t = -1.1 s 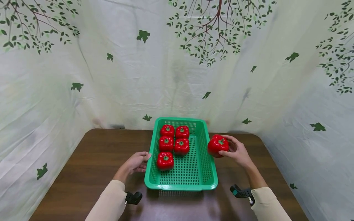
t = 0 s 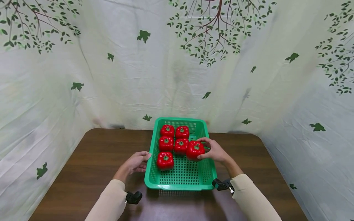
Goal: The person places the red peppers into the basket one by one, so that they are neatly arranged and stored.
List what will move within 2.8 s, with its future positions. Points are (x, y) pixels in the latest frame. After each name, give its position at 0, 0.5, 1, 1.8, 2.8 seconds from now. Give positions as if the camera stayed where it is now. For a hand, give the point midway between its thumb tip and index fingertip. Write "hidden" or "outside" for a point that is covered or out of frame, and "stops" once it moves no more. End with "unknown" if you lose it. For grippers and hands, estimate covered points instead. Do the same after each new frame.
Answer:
red bell pepper: (195, 150) (190, 154) (187, 156) (185, 160) (185, 160)
right hand: (192, 148) (186, 151) (182, 154) (181, 158) (182, 156)

